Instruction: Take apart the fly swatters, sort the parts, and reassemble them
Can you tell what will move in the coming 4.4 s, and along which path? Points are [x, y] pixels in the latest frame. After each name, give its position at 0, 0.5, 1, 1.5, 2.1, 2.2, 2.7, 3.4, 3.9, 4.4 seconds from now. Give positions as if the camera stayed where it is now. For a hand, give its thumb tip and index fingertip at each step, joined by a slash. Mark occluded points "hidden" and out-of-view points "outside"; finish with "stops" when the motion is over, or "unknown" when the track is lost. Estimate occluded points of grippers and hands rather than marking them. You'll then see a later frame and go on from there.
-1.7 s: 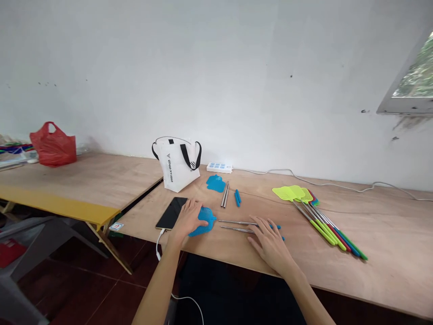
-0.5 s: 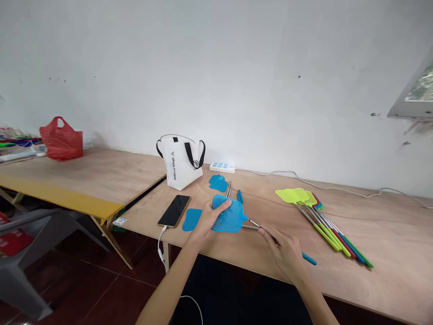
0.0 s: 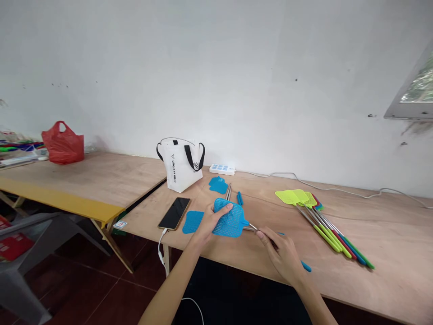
blue fly swatter head: [230, 219] [235, 224] [231, 222] [218, 235] [220, 231] [222, 229] [225, 231] stops
blue fly swatter head: [194, 221] [194, 221] [194, 221] [194, 221] [195, 225] [195, 226] [213, 212] [224, 224] [224, 207] [223, 210]
telescopic metal rod with blue grip: [280, 246] [299, 251] [284, 244] [267, 242] [269, 240] stops
telescopic metal rod with blue grip: [254, 229] [254, 229] [254, 229] [254, 229] [254, 229] [257, 233] [262, 233] [281, 238] [290, 230] [287, 237]
left hand: [232, 205]/[229, 211] [241, 213]/[232, 221] [237, 211]/[229, 219] [202, 221]/[199, 207] [207, 222]/[197, 205] [207, 221]/[197, 204] [219, 207]/[217, 208] [230, 220]/[227, 221] [224, 201]/[224, 204] [228, 201]/[228, 206]
right hand: [260, 235]/[255, 237] [266, 237]/[259, 238] [261, 236]/[255, 231] [258, 241]/[257, 242] [261, 232]/[261, 229] [263, 231]/[264, 233] [262, 231]/[263, 236] [272, 232]/[282, 240] [280, 229]/[270, 220] [273, 232]/[263, 223]

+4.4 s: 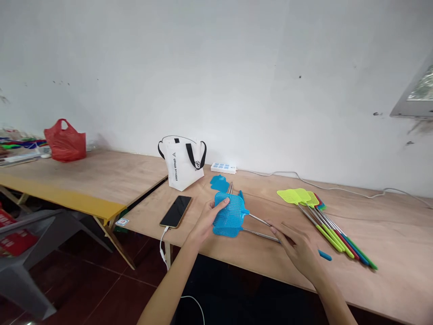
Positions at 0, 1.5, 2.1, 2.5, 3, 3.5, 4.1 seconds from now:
blue fly swatter head: [229, 210] [240, 223] [233, 231] [238, 226] [225, 216] [228, 224] [215, 215]
telescopic metal rod with blue grip: [291, 237] [311, 249] [298, 250] [303, 249] [277, 230] [275, 235] [261, 224]
left hand: [230, 200]/[230, 204] [247, 214]/[243, 216] [236, 203]/[241, 214] [244, 213]/[243, 218] [228, 203]/[225, 205] [230, 226]/[227, 214] [217, 212]/[214, 206]
right hand: [275, 231]/[265, 222] [268, 237]/[261, 235] [264, 240]/[255, 238] [266, 238]/[259, 237] [282, 233]/[283, 235] [282, 239]/[279, 236] [278, 232]/[274, 221]

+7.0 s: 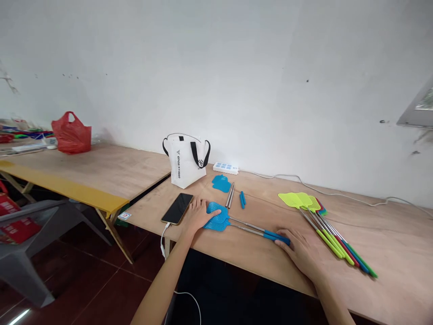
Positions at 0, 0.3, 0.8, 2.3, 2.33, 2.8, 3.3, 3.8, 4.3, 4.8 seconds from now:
blue fly swatter head: [218, 215] [219, 215] [218, 216] [215, 212] [216, 213] [202, 206] [201, 205] [215, 212] [215, 212] [199, 203]
telescopic metal rod with blue grip: [262, 229] [263, 231] [265, 233] [268, 232] [267, 234] [271, 223] [279, 232] [271, 233] [264, 243] [284, 224]
left hand: [219, 209]/[208, 204] [217, 208]/[209, 207] [217, 216]/[209, 209] [249, 226]/[244, 229] [250, 228]/[245, 230] [234, 215]/[232, 220] [239, 219]/[234, 223] [252, 227]/[248, 230] [252, 237]/[247, 236] [232, 215]/[229, 218]
right hand: [278, 239]/[276, 235] [278, 238]/[276, 237] [280, 240]/[280, 240] [274, 237]/[268, 236] [271, 237]/[266, 237] [289, 231]/[285, 232] [300, 241]/[297, 243] [269, 234]/[264, 231] [266, 238]/[268, 257] [319, 235]/[313, 234]

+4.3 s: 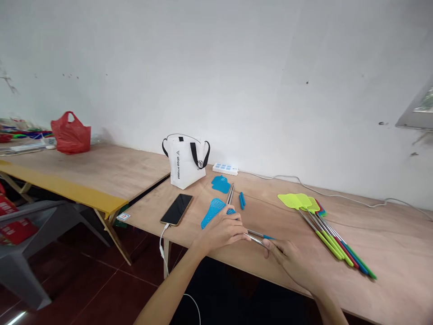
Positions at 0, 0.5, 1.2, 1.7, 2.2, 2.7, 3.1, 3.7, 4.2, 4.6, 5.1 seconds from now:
blue fly swatter head: [226, 225] [226, 225] [226, 225] [226, 225] [226, 225] [226, 225] [235, 221] [245, 230] [212, 214] [198, 207] [192, 205]
blue fly swatter head: [214, 213] [199, 204] [215, 212] [216, 217] [211, 213] [216, 214] [217, 217] [221, 221] stops
telescopic metal rod with blue grip: [261, 236] [261, 236] [261, 236] [261, 236] [261, 236] [261, 236] [266, 237] [293, 239] [269, 234] [286, 227] [280, 228]
telescopic metal rod with blue grip: [263, 245] [283, 224] [274, 237] [272, 236] [265, 231] [263, 229] [257, 230] stops
left hand: [252, 238]/[246, 237] [232, 216]/[228, 220] [248, 228]/[242, 230] [255, 233]/[248, 235] [242, 229]/[241, 230] [235, 241]/[236, 221] [228, 231]/[232, 216] [229, 214]/[231, 214] [245, 230]/[234, 233] [234, 216]/[227, 221] [232, 218]/[228, 222]
right hand: [266, 240]/[268, 259] [319, 237]/[312, 235] [292, 246]/[294, 257] [263, 237]/[258, 235] [265, 237]/[260, 233] [260, 235]/[258, 231] [259, 237]/[256, 235] [296, 239]/[295, 240] [268, 236]/[259, 232] [328, 239]/[321, 237] [307, 238]/[303, 237]

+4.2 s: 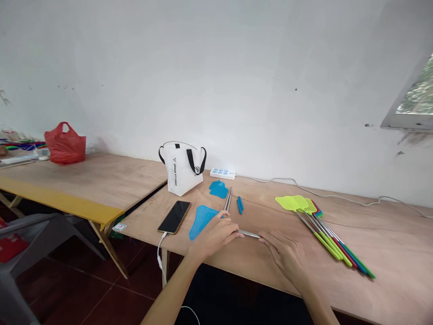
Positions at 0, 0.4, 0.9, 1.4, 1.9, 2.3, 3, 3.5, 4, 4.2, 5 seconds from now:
blue fly swatter head: [205, 221] [193, 214] [188, 213] [212, 224] [212, 212] [201, 203] [205, 210] [216, 220] [211, 217] [211, 222] [214, 231]
telescopic metal rod with blue grip: [266, 238] [282, 230] [277, 232] [269, 242] [264, 234] [281, 226] [275, 235] [264, 239] [262, 234] [255, 239] [254, 242]
left hand: [244, 235]/[233, 239] [232, 221]/[225, 227] [230, 224]/[226, 228] [252, 240]/[246, 241] [242, 227]/[240, 229] [223, 216]/[221, 218] [233, 220]/[231, 224] [253, 235]/[250, 238] [242, 229]/[238, 233] [240, 235]/[235, 237] [213, 216]/[214, 216]
right hand: [267, 240]/[258, 236] [326, 240]/[319, 238] [305, 240]/[301, 240] [269, 240]/[261, 241] [272, 245]/[268, 235] [318, 236]/[315, 235] [301, 242]/[304, 247] [265, 239]/[263, 246] [271, 239]/[269, 236] [265, 243]/[263, 242] [281, 237]/[273, 232]

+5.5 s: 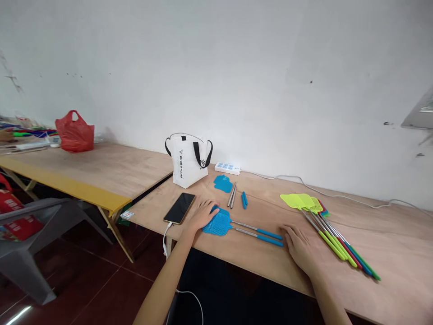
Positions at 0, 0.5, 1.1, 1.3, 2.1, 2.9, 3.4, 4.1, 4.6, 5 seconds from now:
blue fly swatter head: [217, 224] [217, 224] [217, 224] [218, 224] [239, 204] [292, 203] [287, 202] [287, 202] [295, 202] [294, 201]
blue fly swatter head: [219, 212] [219, 212] [219, 212] [224, 208] [240, 197] [296, 197] [290, 196] [290, 197] [295, 197] [295, 196]
telescopic metal rod with blue grip: [257, 237] [257, 237] [256, 235] [257, 234] [276, 225] [314, 231] [311, 231] [312, 232] [318, 232] [317, 234]
telescopic metal rod with blue grip: [257, 229] [257, 229] [257, 230] [257, 231] [278, 223] [317, 229] [315, 229] [317, 230] [321, 232] [320, 232]
left hand: [218, 209]/[220, 208] [218, 208]/[219, 208] [219, 208]/[216, 207] [219, 208]/[216, 209] [214, 197]/[213, 201] [217, 206]/[217, 210] stops
right hand: [287, 235]/[279, 228] [288, 235]/[279, 227] [265, 239]/[260, 229] [262, 238]/[257, 232] [284, 231]/[278, 228] [320, 238]/[317, 229] [317, 238]/[315, 230] [321, 239]/[331, 233] stops

